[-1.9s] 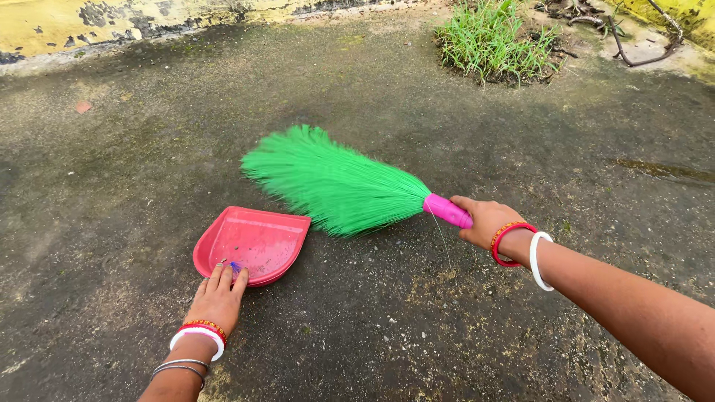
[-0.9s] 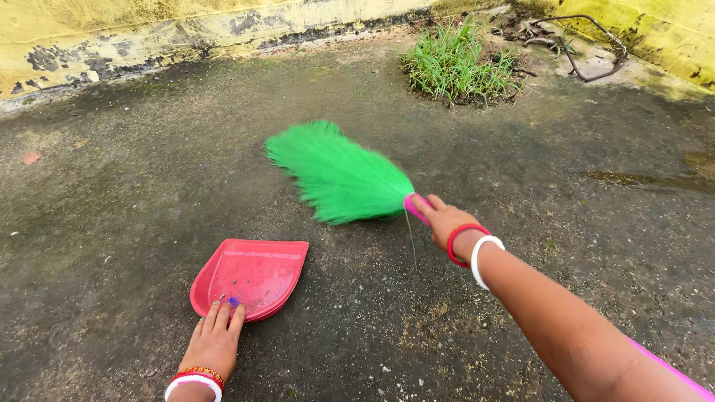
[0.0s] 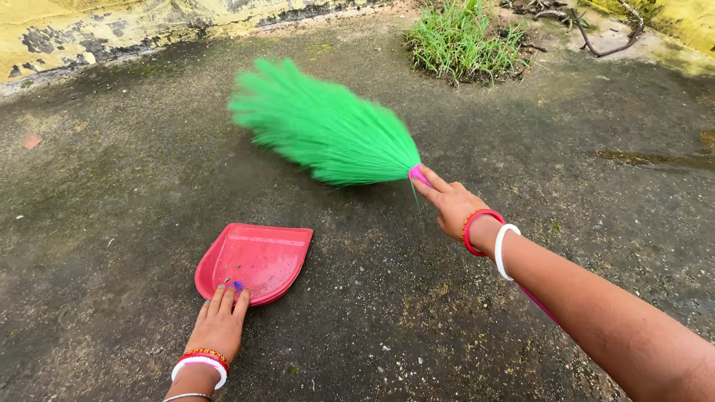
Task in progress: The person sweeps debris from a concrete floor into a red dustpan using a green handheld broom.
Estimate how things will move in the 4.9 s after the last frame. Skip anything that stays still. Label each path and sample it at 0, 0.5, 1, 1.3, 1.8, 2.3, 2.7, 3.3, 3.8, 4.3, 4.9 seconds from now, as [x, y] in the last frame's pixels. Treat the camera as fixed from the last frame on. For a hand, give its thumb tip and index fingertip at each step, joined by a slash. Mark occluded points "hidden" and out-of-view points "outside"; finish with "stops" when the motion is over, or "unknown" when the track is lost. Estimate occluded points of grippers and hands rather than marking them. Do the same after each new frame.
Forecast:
green broom with pink handle: [341, 134] [381, 148] [353, 167] [311, 197] [413, 142] [350, 181] [323, 163] [325, 195] [374, 134] [364, 182] [331, 143]
red dustpan: [255, 262] [256, 259] [257, 258] [254, 262] [267, 255] [272, 256] [275, 255] [276, 255] [287, 245] [285, 245] [257, 247]
left hand: [231, 319]/[243, 290] [232, 317]/[244, 289] [232, 317]/[244, 289] [234, 317]/[246, 289] [244, 311]/[255, 285] [249, 310]/[260, 284] [253, 308]/[262, 283] [255, 306]/[266, 280] [266, 299]/[275, 273] [265, 295]/[274, 271] [240, 301]/[248, 275]
right hand: [446, 217]/[415, 179] [469, 228]/[434, 198] [435, 259]/[403, 226] [434, 255]/[397, 227] [498, 225]/[469, 193] [451, 261]/[419, 231] [457, 241]/[430, 195] [447, 268]/[417, 229] [491, 206]/[464, 166] [485, 234]/[444, 204] [474, 199]/[436, 159]

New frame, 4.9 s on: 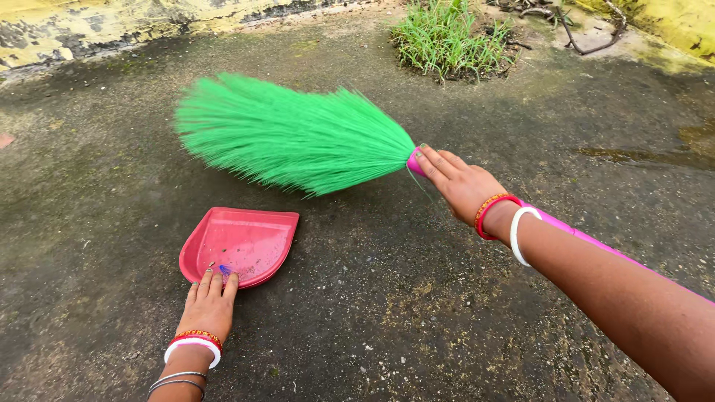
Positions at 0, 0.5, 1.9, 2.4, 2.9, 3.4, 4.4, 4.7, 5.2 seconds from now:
green broom with pink handle: [311, 138] [317, 183] [343, 191] [339, 118] [308, 181] [286, 142] [275, 143] [353, 115] [278, 172]
red dustpan: [239, 246] [229, 250] [161, 296] [159, 291] [164, 285] [165, 284] [169, 271] [170, 269] [177, 265]
left hand: [222, 301]/[231, 274] [213, 304]/[221, 278] [174, 341]/[169, 320] [174, 335]/[169, 314] [176, 334]/[172, 311] [174, 333]/[171, 309] [178, 316]/[175, 293] [180, 314]/[177, 291] [192, 301]/[188, 289]
right hand: [457, 194]/[419, 154] [448, 217]/[405, 186] [476, 254]/[430, 215] [471, 208]/[447, 160] [425, 224]/[388, 190] [423, 204]/[390, 159] [409, 210]/[380, 165] [440, 197]/[422, 154] [399, 215]/[367, 179]

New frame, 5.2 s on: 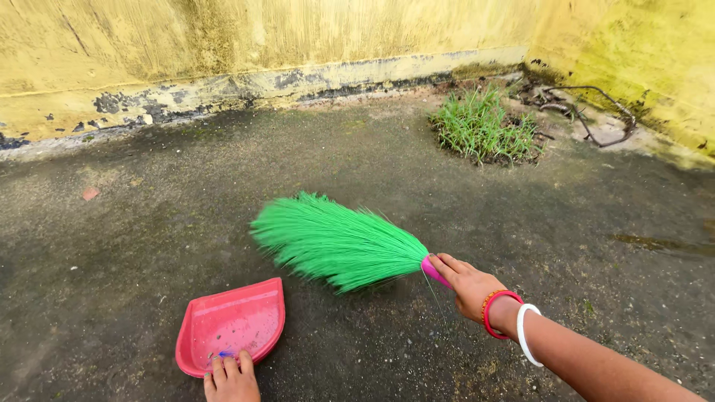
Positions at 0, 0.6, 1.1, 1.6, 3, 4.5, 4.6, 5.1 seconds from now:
green broom with pink handle: [349, 243] [395, 167] [411, 163] [365, 200] [411, 155] [357, 199] [361, 180] [380, 171]
red dustpan: [232, 325] [261, 289] [260, 287] [271, 270] [280, 268] [272, 268] stops
left hand: [242, 364]/[240, 351] [271, 333]/[267, 314] [271, 324]/[266, 308] [280, 305]/[277, 291] [274, 313]/[271, 291] stops
right hand: [463, 294]/[432, 256] [501, 214]/[473, 178] [488, 216]/[466, 186] [469, 230]/[440, 199] [483, 210]/[466, 179] [453, 227]/[425, 202] [456, 218]/[431, 190] [446, 212]/[424, 187]

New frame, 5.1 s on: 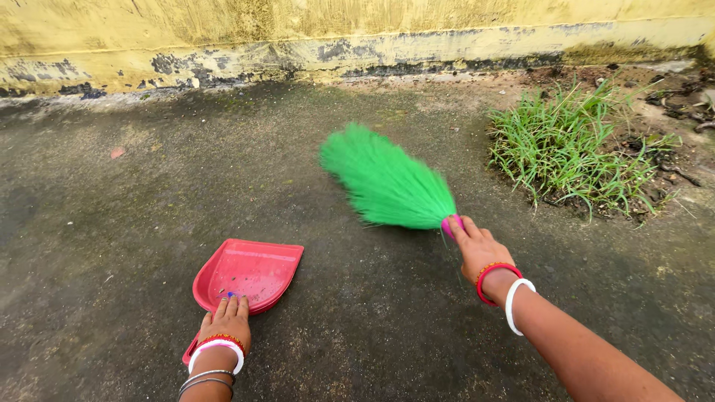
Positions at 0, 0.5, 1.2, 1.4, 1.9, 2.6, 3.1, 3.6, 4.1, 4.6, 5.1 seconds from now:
green broom with pink handle: [395, 185] [351, 188] [392, 175] [374, 183] [390, 156] [347, 199] [347, 200] [371, 160] [367, 199] [369, 155] [385, 204]
red dustpan: [248, 276] [250, 281] [250, 272] [258, 276] [265, 279] [265, 280] [270, 285] [264, 284] [263, 286] [264, 283] [264, 276]
left hand: [237, 323]/[242, 296] [237, 319]/[241, 288] [238, 320]/[246, 290] [239, 321]/[247, 299] [244, 322]/[250, 307] [243, 329]/[252, 306] [223, 341]/[240, 307] [226, 338]/[234, 308] [243, 334]/[248, 311] [241, 328]/[250, 312] [246, 321]/[251, 306]
right hand: [472, 262]/[450, 218] [459, 253]/[434, 213] [459, 262]/[447, 217] [456, 265]/[436, 224] [476, 257]/[466, 208] [438, 278]/[413, 234] [445, 281]/[407, 246] [460, 253]/[434, 206] [455, 280]/[421, 240] [460, 255]/[440, 206] [469, 285]/[435, 241]

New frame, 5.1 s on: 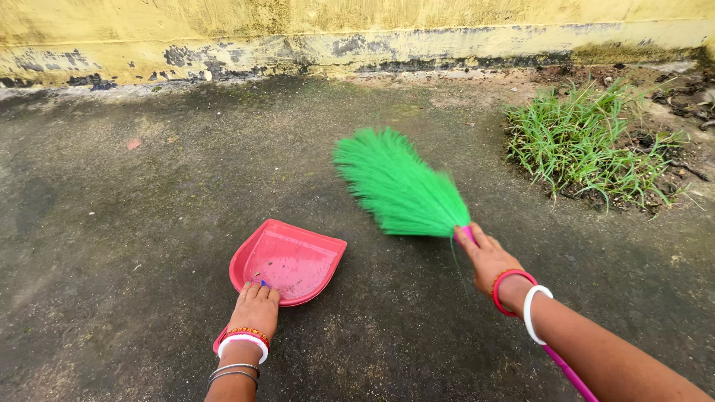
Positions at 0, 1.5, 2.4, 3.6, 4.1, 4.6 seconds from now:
green broom with pink handle: [408, 192] [430, 148] [382, 162] [408, 138] [389, 175] [383, 151]
red dustpan: [287, 261] [310, 246] [303, 215] [264, 239] stops
left hand: [270, 303]/[274, 290] [293, 279]/[296, 270] [279, 243]/[285, 237] [247, 268]/[251, 263] [247, 263]/[251, 256] [244, 263]/[253, 254]
right hand: [490, 271]/[456, 228] [511, 253]/[497, 200] [465, 249]/[447, 200] [481, 239]/[474, 187] [464, 258]/[443, 211] [482, 239]/[464, 187]

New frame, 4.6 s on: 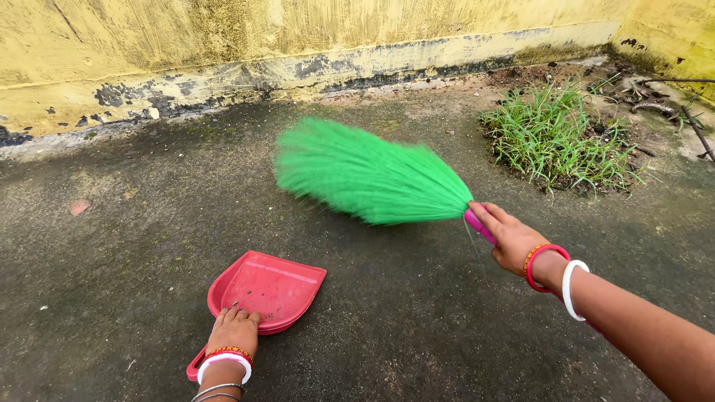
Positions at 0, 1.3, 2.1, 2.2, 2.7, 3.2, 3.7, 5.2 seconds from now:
green broom with pink handle: [382, 179] [400, 163] [377, 185] [398, 175] [476, 199] [403, 223] [428, 171] [397, 206]
red dustpan: [267, 290] [270, 289] [274, 286] [282, 284] [304, 284] [304, 284] [310, 285] [307, 273]
left hand: [249, 327]/[254, 314] [254, 324]/[257, 312] [260, 323]/[260, 316] [266, 321]/[268, 311] [285, 323]/[288, 309] [287, 324]/[289, 311] [288, 323]/[292, 310] [284, 317]/[290, 297]
right hand: [499, 249]/[471, 203] [497, 242]/[477, 195] [498, 254]/[473, 206] [516, 251]/[493, 200] [573, 286]/[548, 234] [519, 301]/[483, 255] [527, 259]/[510, 209] [508, 292]/[479, 244]

